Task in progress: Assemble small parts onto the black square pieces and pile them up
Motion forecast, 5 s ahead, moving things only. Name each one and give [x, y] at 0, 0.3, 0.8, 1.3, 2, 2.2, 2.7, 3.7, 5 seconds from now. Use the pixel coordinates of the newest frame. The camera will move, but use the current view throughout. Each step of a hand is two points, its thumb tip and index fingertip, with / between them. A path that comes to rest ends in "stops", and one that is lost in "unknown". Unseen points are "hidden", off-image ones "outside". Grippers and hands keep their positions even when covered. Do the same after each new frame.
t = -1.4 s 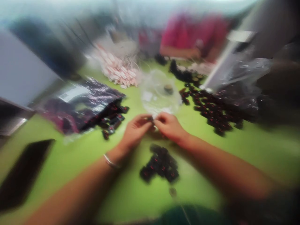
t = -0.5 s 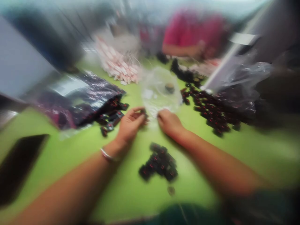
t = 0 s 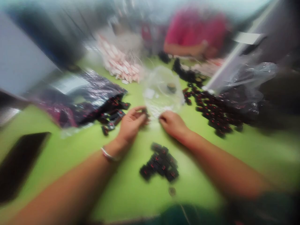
black square piece: [144, 112] [147, 113] [151, 115] [154, 118] [153, 119] [153, 118] [152, 116] [156, 122] [156, 123]
left hand: [148, 115]/[146, 108] [149, 116]/[148, 109] [153, 118]/[153, 110] [155, 122]/[155, 114] [155, 123]/[154, 115] [154, 121]/[151, 112] [153, 120]/[152, 112] [157, 126]/[157, 118] [157, 126]/[156, 118]
right hand: [161, 119]/[160, 122] [160, 119]/[159, 122] [161, 117]/[159, 120] [160, 119]/[158, 121] [158, 119]/[156, 121] [158, 121]/[152, 119] [162, 117]/[158, 114] [159, 123]/[162, 125] [158, 122]/[161, 125]

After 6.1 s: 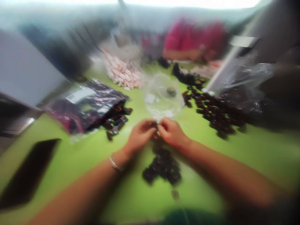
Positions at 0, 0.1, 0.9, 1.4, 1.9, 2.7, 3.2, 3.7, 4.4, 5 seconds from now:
black square piece: [157, 127] [156, 126] [155, 125] [154, 150] [154, 154] stops
black square piece: hidden hidden hidden hidden hidden [146, 122] [149, 122] [149, 121] [150, 122] [154, 124]
left hand: [159, 129]/[156, 123] [157, 128]/[156, 121] [155, 127]/[156, 120] [129, 117]/[124, 116] [139, 119]/[141, 120] [139, 118]/[146, 118] [149, 123]/[152, 124] [146, 124]/[152, 122] [152, 124]/[151, 116] [154, 127]/[156, 120]
right hand: [159, 127]/[162, 131] [159, 125]/[161, 129] [156, 122]/[160, 129] [153, 148]/[160, 149] [154, 128]/[154, 129] [160, 126]/[158, 127] [156, 128]/[157, 128] [160, 127]/[159, 129] [156, 131]/[157, 131] [160, 126]/[159, 129]

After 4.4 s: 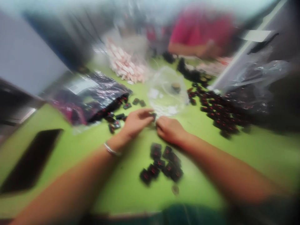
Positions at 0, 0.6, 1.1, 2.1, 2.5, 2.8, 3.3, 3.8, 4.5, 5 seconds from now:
black square piece: [153, 117] [157, 119] [158, 121] [148, 112] [149, 112] [149, 112] [151, 114] [157, 118] [156, 118] [159, 121]
left hand: [155, 119]/[154, 111] [158, 122]/[160, 115] [158, 123]/[159, 116] [151, 111]/[148, 106] [151, 112]/[148, 106] [151, 113]/[149, 107] [154, 115]/[152, 109] [158, 121]/[158, 114] [156, 120]/[155, 112] [157, 125]/[159, 117]
right hand: [158, 127]/[159, 127] [164, 122]/[162, 124] [163, 122]/[162, 123] [162, 122]/[159, 122] [164, 119]/[162, 122] [161, 121]/[160, 122] [163, 118]/[161, 120] [163, 118]/[161, 120] [166, 121]/[159, 115] [162, 122]/[162, 125]

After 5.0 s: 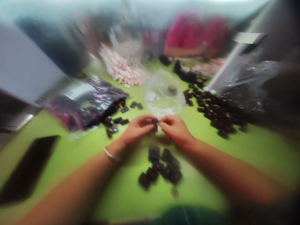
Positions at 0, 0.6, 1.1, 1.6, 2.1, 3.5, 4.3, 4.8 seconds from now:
black square piece: [156, 124] [158, 126] [157, 124] [157, 125] [157, 125] [157, 126] [163, 147] [164, 145]
black square piece: hidden hidden hidden hidden hidden hidden [140, 121] [141, 114]
left hand: [154, 128]/[156, 119] [158, 130]/[160, 123] [157, 127]/[158, 119] [156, 127]/[157, 119] [159, 130]/[159, 122] [157, 129]/[157, 121] [140, 113]/[135, 114] [147, 117]/[145, 106]
right hand: [159, 124]/[160, 127] [161, 127]/[163, 129] [160, 125]/[162, 126] [157, 125]/[160, 126] [160, 127]/[162, 127] [159, 127]/[162, 128] [156, 142]/[166, 146] [168, 119]/[166, 121]

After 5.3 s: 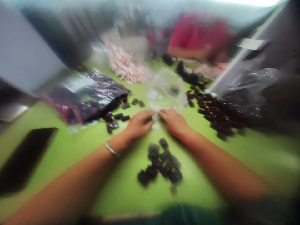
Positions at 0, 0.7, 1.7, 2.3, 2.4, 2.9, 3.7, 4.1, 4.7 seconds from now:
black square piece: [151, 118] hidden hidden hidden hidden hidden [154, 116] [156, 120] [157, 122]
clear plastic bag of small white parts: [166, 92] [166, 93] [155, 94] [163, 91] stops
left hand: [154, 122]/[159, 113] [153, 124]/[159, 121] [153, 122]/[155, 115] [148, 115]/[150, 106] [146, 113]/[146, 105] [151, 115]/[150, 111] [154, 118]/[156, 112] [157, 121]/[160, 115] [158, 123]/[161, 118]
right hand: [164, 118]/[157, 114] [183, 116]/[179, 117] [164, 128]/[154, 127] [172, 108]/[165, 103] [173, 108]/[167, 106] [173, 115]/[170, 117] [171, 115]/[170, 118] [161, 120]/[160, 121] [160, 121]/[160, 123]

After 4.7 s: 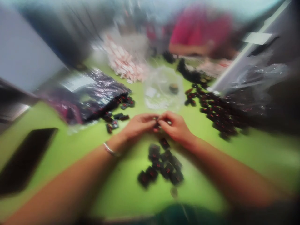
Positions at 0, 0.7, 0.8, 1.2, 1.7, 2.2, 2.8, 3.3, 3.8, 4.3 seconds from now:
black square piece: [157, 122] [151, 115] [151, 115] [157, 120] [158, 122] [158, 122] [158, 121] [159, 123] stops
left hand: [158, 123]/[161, 118] [152, 115]/[152, 109] [153, 116]/[152, 109] [156, 120]/[158, 114] [158, 123]/[160, 117] [157, 126]/[160, 118] [157, 124]/[159, 113] [160, 126]/[160, 117] [160, 125]/[160, 116] [160, 128]/[161, 119]
right hand: [161, 121]/[160, 123] [160, 131]/[165, 135] [162, 131]/[165, 135] [164, 118]/[163, 121] [162, 120]/[161, 122] [159, 122]/[164, 121] [160, 121]/[163, 123] [161, 122]/[164, 125] [161, 121]/[164, 125] [162, 124]/[165, 126]

